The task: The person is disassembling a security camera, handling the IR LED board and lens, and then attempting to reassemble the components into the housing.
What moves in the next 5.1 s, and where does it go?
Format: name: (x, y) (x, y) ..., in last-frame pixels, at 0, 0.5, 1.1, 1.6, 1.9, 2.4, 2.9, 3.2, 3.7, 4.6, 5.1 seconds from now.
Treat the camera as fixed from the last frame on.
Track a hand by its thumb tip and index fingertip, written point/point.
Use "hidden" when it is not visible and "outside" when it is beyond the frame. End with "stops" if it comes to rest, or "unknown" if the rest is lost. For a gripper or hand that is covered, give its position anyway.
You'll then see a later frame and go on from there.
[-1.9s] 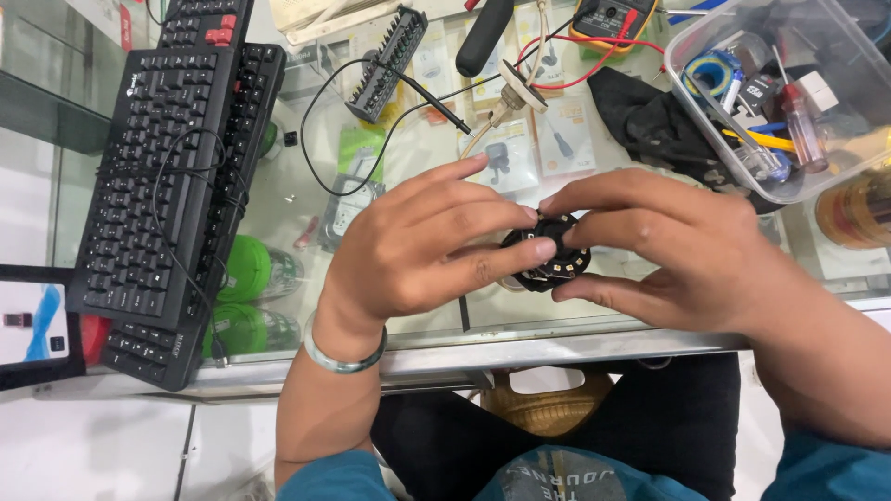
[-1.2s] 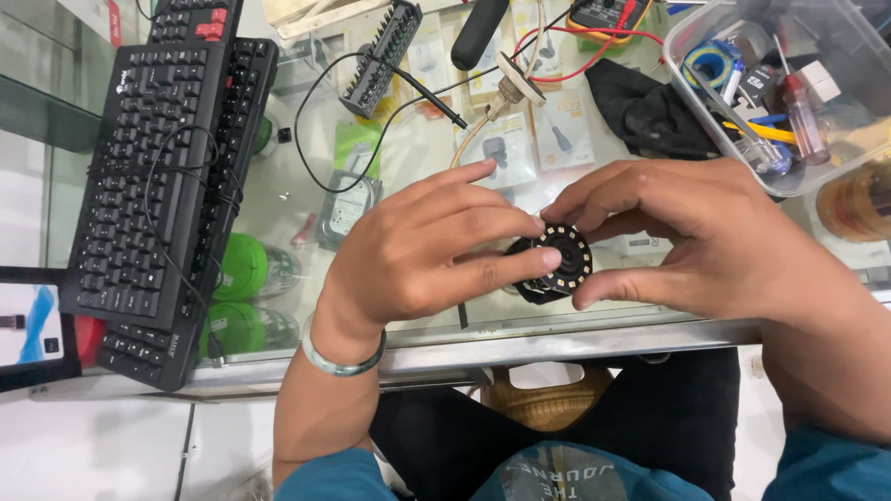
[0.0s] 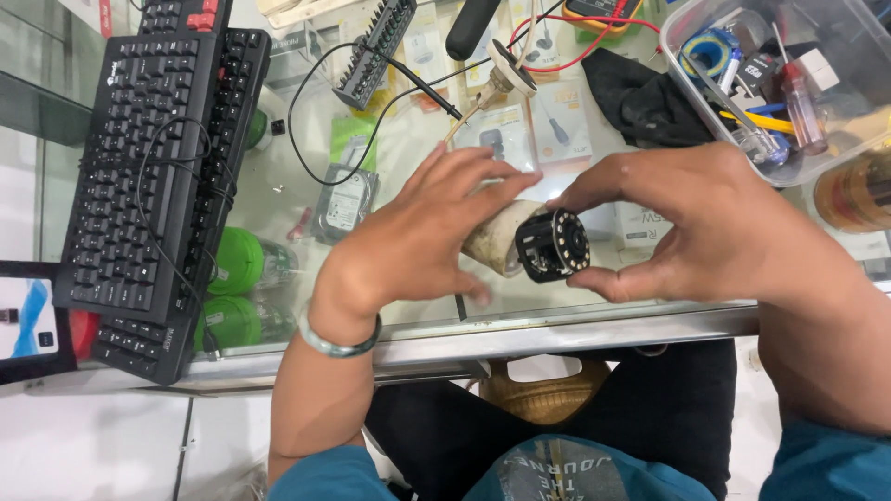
black camera module with IR LED ring and lens: (554, 245) (555, 210) (543, 215) stops
off-white cylindrical camera housing: (501, 237) (498, 214) (504, 209) (513, 207) (515, 201) (520, 198) (532, 195) (534, 199) (533, 195) stops
left hand: (489, 309)/(535, 179) (489, 260)/(527, 150) (495, 258)/(534, 153) (509, 247)/(537, 161) (506, 236)/(536, 154) (508, 230)/(535, 152) (531, 221)/(537, 151) (531, 222)/(543, 159) (530, 214)/(544, 155) (532, 204)/(544, 149) (537, 212)/(545, 155)
right hand: (572, 283)/(572, 205) (560, 248)/(585, 178) (538, 246)/(565, 192) (532, 238)/(565, 180) (533, 237)/(572, 191) (539, 233)/(574, 183) (535, 242)/(579, 201) (536, 235)/(573, 209) (541, 220)/(553, 194) (535, 214)/(561, 179) (534, 221)/(557, 183)

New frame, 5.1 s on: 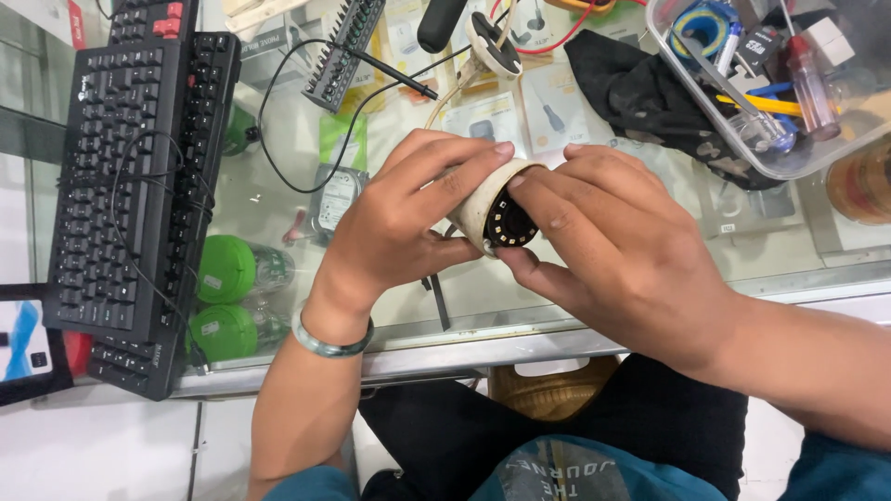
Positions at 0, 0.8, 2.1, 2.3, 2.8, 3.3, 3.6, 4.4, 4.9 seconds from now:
black camera module with IR LED ring and lens: (510, 218) (511, 217) (518, 220) (512, 220) (505, 227) (509, 232) (505, 259) (487, 209) (428, 180)
off-white cylindrical camera housing: (489, 206) (492, 204) (501, 212) (503, 214) (500, 218) (500, 223) (484, 241) (481, 206) (427, 183)
left hand: (509, 216)/(508, 157) (494, 220)/(509, 154) (501, 248)/(512, 159) (503, 254)/(506, 157) (499, 266)/(501, 158) (502, 266)/(506, 165) (505, 276)/(502, 184) (480, 259)/(478, 152) (462, 251)/(418, 127)
right hand: (500, 229)/(519, 189) (500, 241)/(518, 195) (506, 273)/(529, 185) (611, 204)/(590, 158) (530, 238)/(516, 178) (522, 250)/(517, 185) (523, 276)/(521, 220) (649, 183)/(637, 115) (544, 165)/(531, 144)

